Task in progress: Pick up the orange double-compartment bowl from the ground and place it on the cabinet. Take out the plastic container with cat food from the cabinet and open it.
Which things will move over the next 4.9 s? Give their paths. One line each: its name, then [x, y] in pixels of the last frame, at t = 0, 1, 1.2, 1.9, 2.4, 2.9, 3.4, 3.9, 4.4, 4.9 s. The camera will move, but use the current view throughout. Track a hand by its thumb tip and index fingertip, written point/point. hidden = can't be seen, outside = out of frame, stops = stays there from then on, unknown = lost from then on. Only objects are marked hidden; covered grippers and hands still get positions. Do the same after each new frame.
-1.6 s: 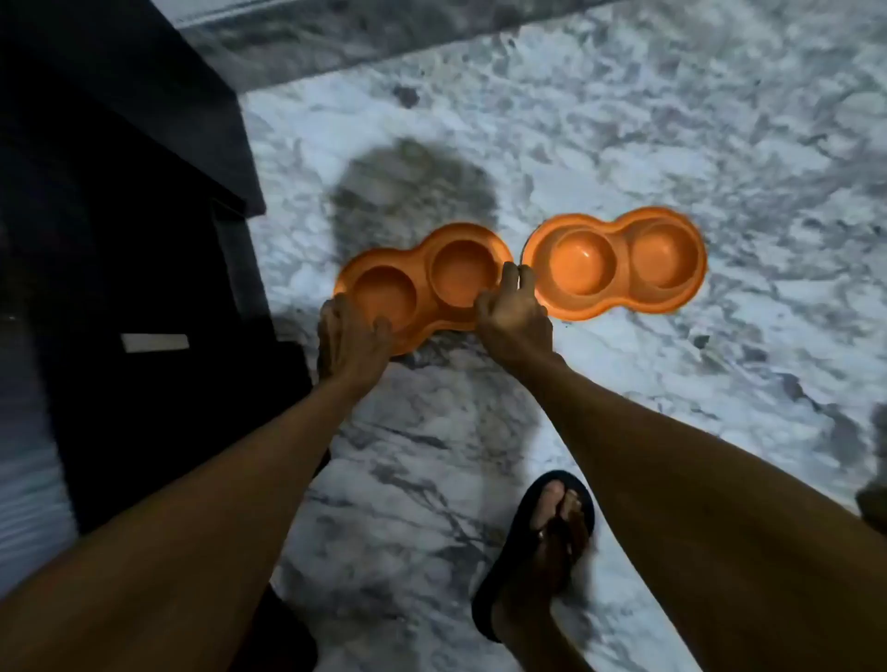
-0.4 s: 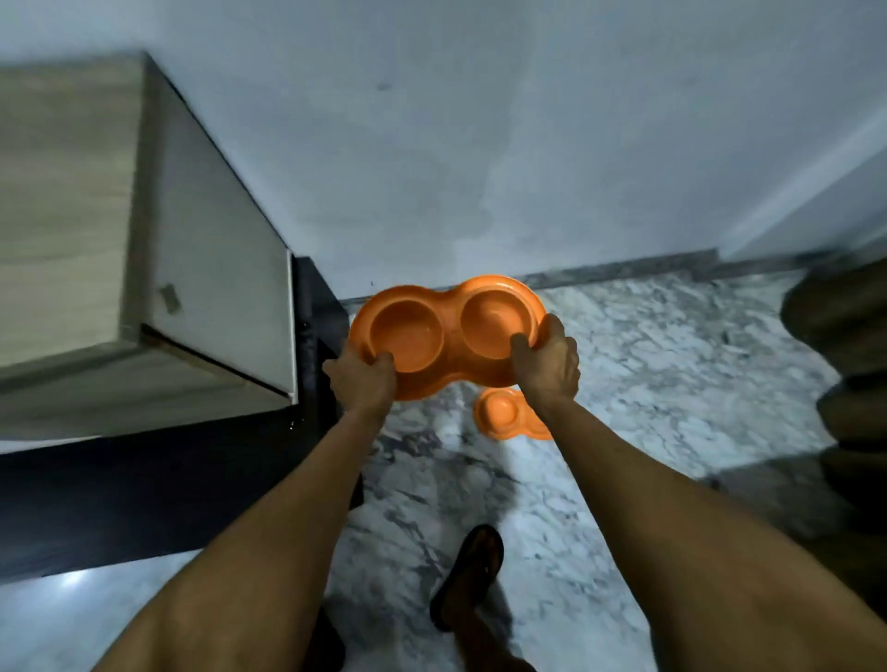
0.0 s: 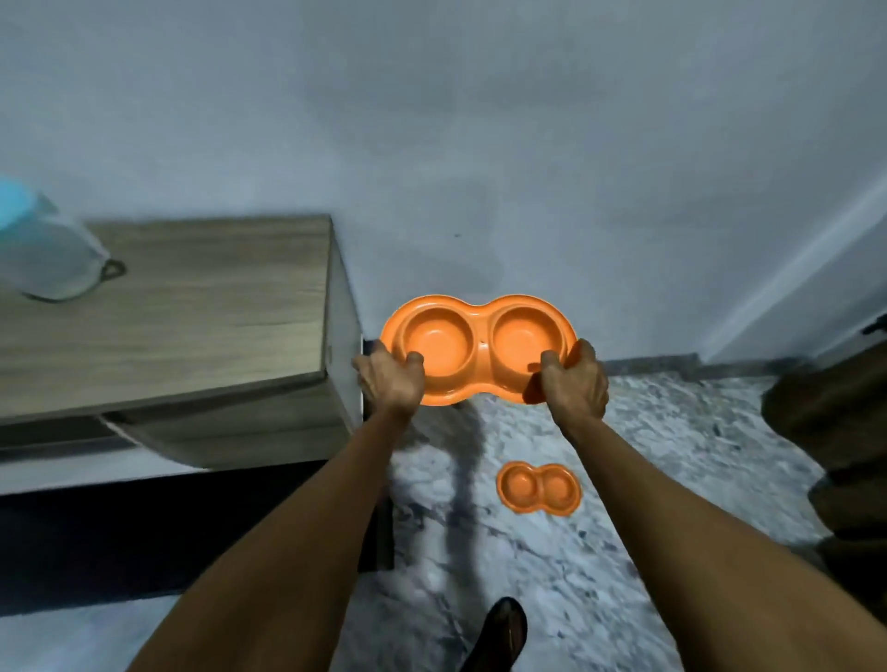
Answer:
orange double-compartment bowl: [480, 349] outside outside outside stops
left hand: [412, 349]/[388, 352] outside outside outside outside outside outside outside outside outside
right hand: [547, 355]/[567, 355] outside/[65, 340] outside/[24, 331] outside/[6, 328] outside/[3, 335] outside outside outside outside outside

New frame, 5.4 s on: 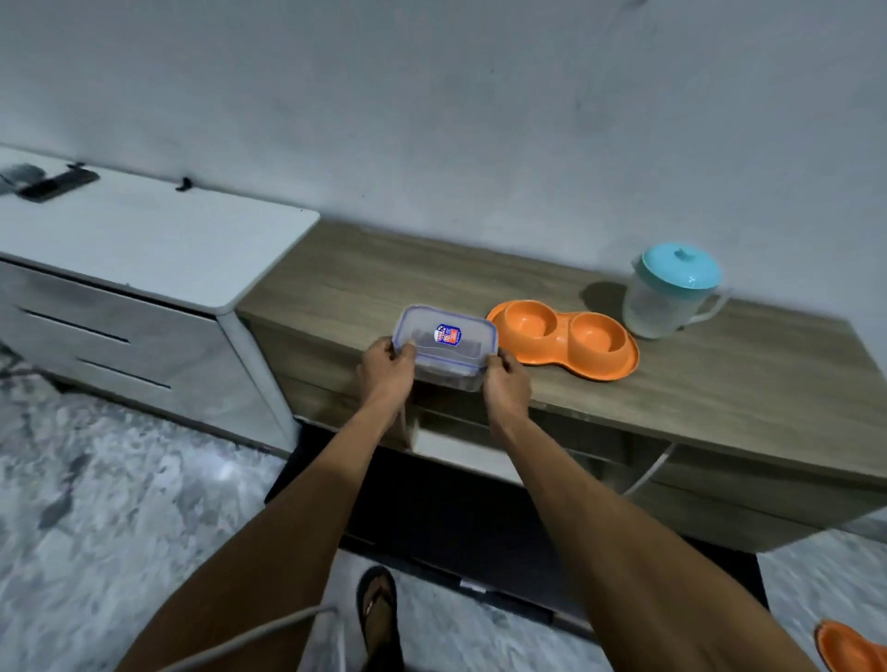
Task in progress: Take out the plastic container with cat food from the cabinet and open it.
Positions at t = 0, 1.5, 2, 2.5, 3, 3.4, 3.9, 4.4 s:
clear plastic food container: [445, 363] [430, 296] [430, 298] [427, 296] [432, 305] [433, 305] [433, 305] [427, 294]
blue-rimmed container lid with sticker: [446, 335] [441, 295] stops
left hand: [414, 339]/[414, 352] [404, 247]/[403, 269] [407, 250]/[407, 272] [411, 273]/[388, 282] [429, 303]/[422, 298] [428, 300]/[413, 291] [427, 301]/[413, 290] [410, 291]/[410, 298]
right hand: [489, 357]/[481, 349] [487, 273]/[482, 289] [484, 272]/[480, 288] [450, 256]/[457, 267] [428, 260]/[438, 279] [430, 259]/[438, 281] [431, 257]/[439, 278] [463, 267]/[474, 289]

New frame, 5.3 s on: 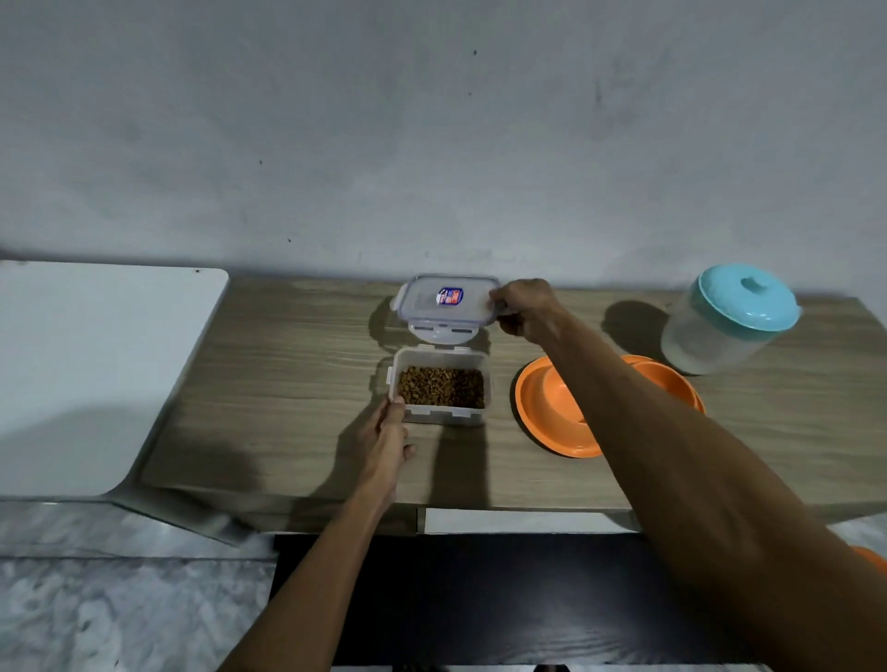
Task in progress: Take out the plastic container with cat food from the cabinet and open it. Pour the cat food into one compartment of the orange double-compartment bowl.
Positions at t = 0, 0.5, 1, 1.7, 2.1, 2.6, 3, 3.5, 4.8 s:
clear plastic food container: [441, 385] [442, 386] [441, 385] [612, 339] [673, 358] [659, 361] [655, 362] [653, 363] [606, 325]
blue-rimmed container lid with sticker: [449, 299] [446, 324] stops
left hand: [398, 398]/[402, 394] [397, 399]/[395, 395] [400, 400]/[402, 400] [529, 396]/[512, 388] [564, 441]/[532, 405] [562, 441]/[533, 393] stops
right hand: [490, 304]/[501, 301] [490, 328]/[489, 330] [480, 379]/[487, 393] [648, 326]/[655, 342] [688, 344]/[726, 355] [661, 363]/[703, 358] [654, 368]/[700, 360] [652, 368]/[698, 360] [654, 314]/[650, 319]

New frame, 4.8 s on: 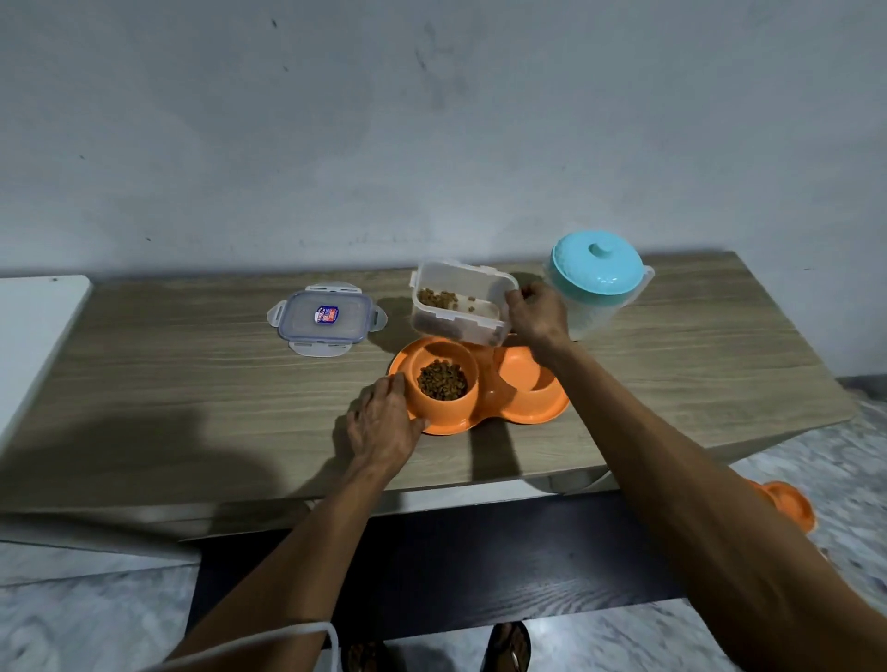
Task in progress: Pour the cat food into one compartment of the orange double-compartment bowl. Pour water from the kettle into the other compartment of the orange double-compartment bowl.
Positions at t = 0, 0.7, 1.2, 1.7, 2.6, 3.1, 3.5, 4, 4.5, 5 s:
clear plastic food container: [463, 302] [429, 297] stops
water pitcher with blue lid: [593, 281] [593, 281] [593, 281] [593, 281] [593, 290] [597, 304] stops
left hand: [430, 420]/[401, 371] [424, 414]/[394, 363] [427, 417]/[398, 367] [496, 400]/[468, 349] [510, 403]/[488, 343] stops
right hand: [509, 287]/[507, 293] [468, 277]/[470, 287] [471, 271]/[479, 285] [622, 208]/[609, 224] [627, 254]/[653, 259] [621, 252]/[641, 268] [615, 252]/[636, 269] [618, 251]/[636, 266] [614, 249]/[631, 267] [613, 247]/[629, 268]

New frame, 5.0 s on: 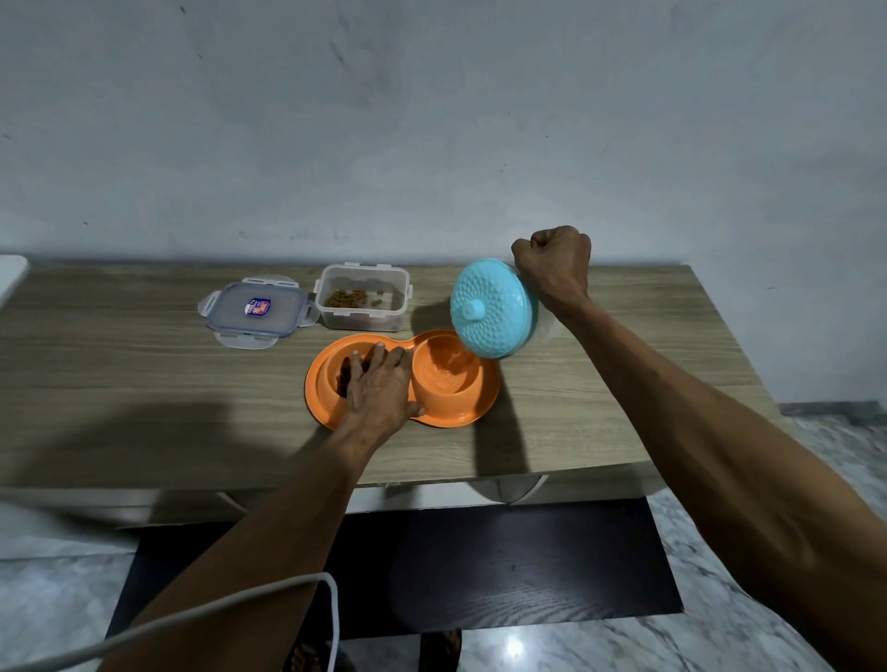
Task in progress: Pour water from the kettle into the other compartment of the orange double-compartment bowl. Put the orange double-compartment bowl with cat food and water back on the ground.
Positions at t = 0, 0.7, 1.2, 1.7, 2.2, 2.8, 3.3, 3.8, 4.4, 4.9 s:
orange double-compartment bowl: [409, 377] [409, 377] [409, 377] [409, 377] [409, 377] [404, 381] [482, 409] [784, 491] outside outside
water pitcher with blue lid: [503, 308] [499, 306] [515, 305] [524, 286] [521, 288] [521, 288] [521, 288] [521, 288] hidden hidden
left hand: [425, 407]/[411, 342] [424, 406]/[409, 343] [425, 405]/[410, 342] [424, 403]/[409, 341] [426, 403]/[404, 338] [342, 375]/[316, 395] [420, 390]/[394, 394] [727, 452]/[673, 446] outside outside/[844, 410]
right hand: [528, 251]/[543, 273] [524, 249]/[539, 267] [558, 266]/[574, 277] [564, 271]/[569, 274] [600, 269]/[570, 282] [464, 366]/[489, 378] [561, 418]/[573, 434] outside outside outside

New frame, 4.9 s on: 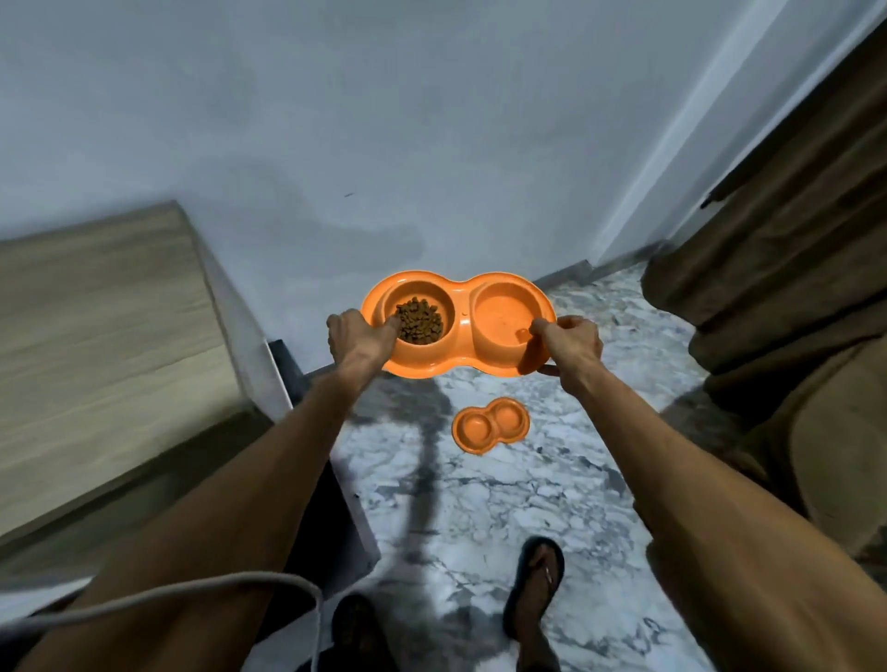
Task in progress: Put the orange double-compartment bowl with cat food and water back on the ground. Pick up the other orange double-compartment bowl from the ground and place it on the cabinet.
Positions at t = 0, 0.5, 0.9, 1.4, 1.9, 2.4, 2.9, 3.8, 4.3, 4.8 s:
orange double-compartment bowl: [459, 323] [427, 383] [408, 416] [404, 426] [402, 429] [396, 433] stops
orange double-compartment bowl: [491, 425] [491, 425] [491, 425] [491, 425] [491, 425] [492, 423] [494, 421] [488, 301] [163, 434] outside
left hand: [395, 311]/[375, 326] [388, 394]/[385, 401] [380, 429]/[374, 435] [379, 438]/[377, 445] [383, 435]/[368, 446] [467, 429]/[447, 441] [474, 433]/[464, 436] [442, 318]/[420, 340] outside outside
right hand: [531, 323]/[547, 325] [468, 370]/[479, 366] [442, 407]/[447, 408] [435, 416]/[440, 419] [439, 415]/[444, 419] [516, 410]/[524, 407] [522, 415]/[531, 413] [553, 285]/[565, 278] [292, 386]/[339, 356] outside

